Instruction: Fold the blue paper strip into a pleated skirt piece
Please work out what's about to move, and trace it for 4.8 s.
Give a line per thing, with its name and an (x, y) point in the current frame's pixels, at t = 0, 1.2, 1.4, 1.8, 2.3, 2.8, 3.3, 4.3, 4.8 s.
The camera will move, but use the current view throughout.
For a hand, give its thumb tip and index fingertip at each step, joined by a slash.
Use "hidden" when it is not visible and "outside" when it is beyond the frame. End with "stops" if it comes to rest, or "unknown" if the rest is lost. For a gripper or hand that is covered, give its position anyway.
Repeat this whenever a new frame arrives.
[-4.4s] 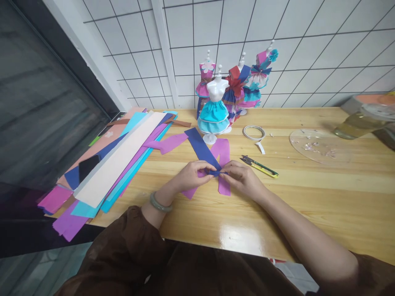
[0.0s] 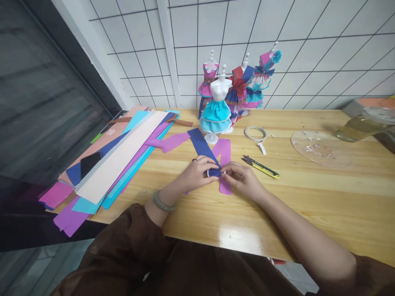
left hand: (217, 179)/(221, 169) (213, 172)/(214, 170) (214, 172)/(215, 170) (212, 173)/(215, 168) (212, 171)/(217, 168) (211, 172)/(217, 171) (215, 173)/(216, 173) stops

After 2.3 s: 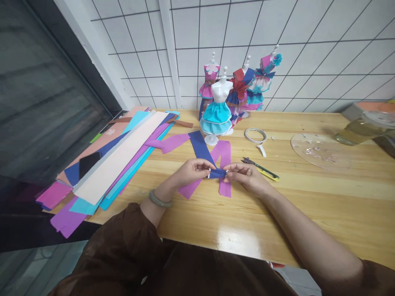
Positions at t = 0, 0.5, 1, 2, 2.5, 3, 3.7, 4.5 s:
right hand: (228, 175)/(224, 170) (226, 176)/(226, 174) (225, 175)/(223, 172) (224, 176)/(219, 175) (219, 179)/(217, 169) (225, 176)/(220, 173) (219, 180)/(215, 171) (224, 177)/(218, 173)

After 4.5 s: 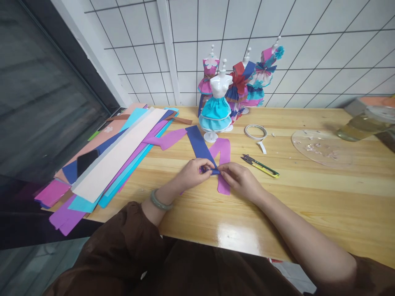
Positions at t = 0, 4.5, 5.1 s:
left hand: (210, 171)/(215, 169) (194, 246)/(200, 230) (226, 181)/(227, 160)
right hand: (223, 174)/(217, 170) (224, 171)/(221, 167) (227, 173)/(224, 161)

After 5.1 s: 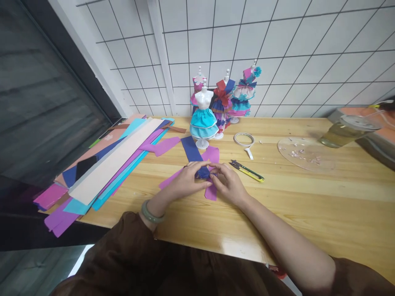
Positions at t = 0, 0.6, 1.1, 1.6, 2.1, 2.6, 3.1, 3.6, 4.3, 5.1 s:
left hand: (210, 183)/(212, 164) (200, 174)/(201, 166) (200, 176)/(203, 175) (202, 179)/(204, 173) (203, 181)/(204, 160) (202, 178)/(203, 171) (202, 177)/(203, 171) (202, 179)/(203, 170) (204, 185)/(206, 178) (202, 177)/(202, 177)
right hand: (213, 177)/(209, 165) (211, 177)/(207, 169) (209, 179)/(206, 174) stops

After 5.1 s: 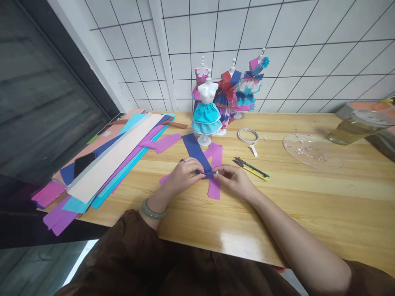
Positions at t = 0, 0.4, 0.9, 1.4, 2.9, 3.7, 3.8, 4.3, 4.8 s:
right hand: (215, 176)/(212, 173) (215, 177)/(211, 174) (214, 177)/(211, 175) (210, 184)/(206, 168) (213, 178)/(208, 176) (215, 175)/(212, 174) stops

